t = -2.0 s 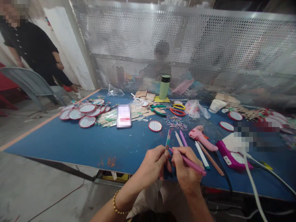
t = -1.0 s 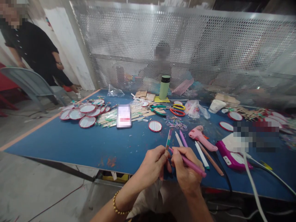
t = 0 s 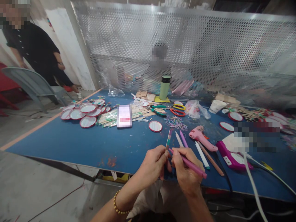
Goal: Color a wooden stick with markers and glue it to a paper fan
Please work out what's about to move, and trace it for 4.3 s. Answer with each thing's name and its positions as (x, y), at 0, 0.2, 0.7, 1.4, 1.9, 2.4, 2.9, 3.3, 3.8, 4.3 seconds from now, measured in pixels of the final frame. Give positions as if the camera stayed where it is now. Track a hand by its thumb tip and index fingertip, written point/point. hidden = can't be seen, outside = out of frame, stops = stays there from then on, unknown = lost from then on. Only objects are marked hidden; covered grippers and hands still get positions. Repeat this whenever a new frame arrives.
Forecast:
pink marker: (188, 162) (186, 162) (186, 161) (186, 160) (189, 161) (186, 161) (194, 162) (205, 154) (187, 156) (187, 158)
left hand: (172, 150)/(169, 161) (173, 150)/(169, 161) (172, 151)/(169, 161) (172, 151)/(168, 160) (173, 150)/(169, 160) (172, 149)/(168, 159) (172, 149)/(170, 157) (173, 149)/(169, 156) stops
right hand: (175, 149)/(171, 154) (175, 150)/(171, 155) (175, 149)/(171, 153) (176, 148)/(171, 152) (177, 149)/(173, 152) (174, 149)/(170, 153) (181, 149)/(177, 149) (190, 141)/(185, 144) (175, 147)/(171, 149) (174, 147)/(171, 151)

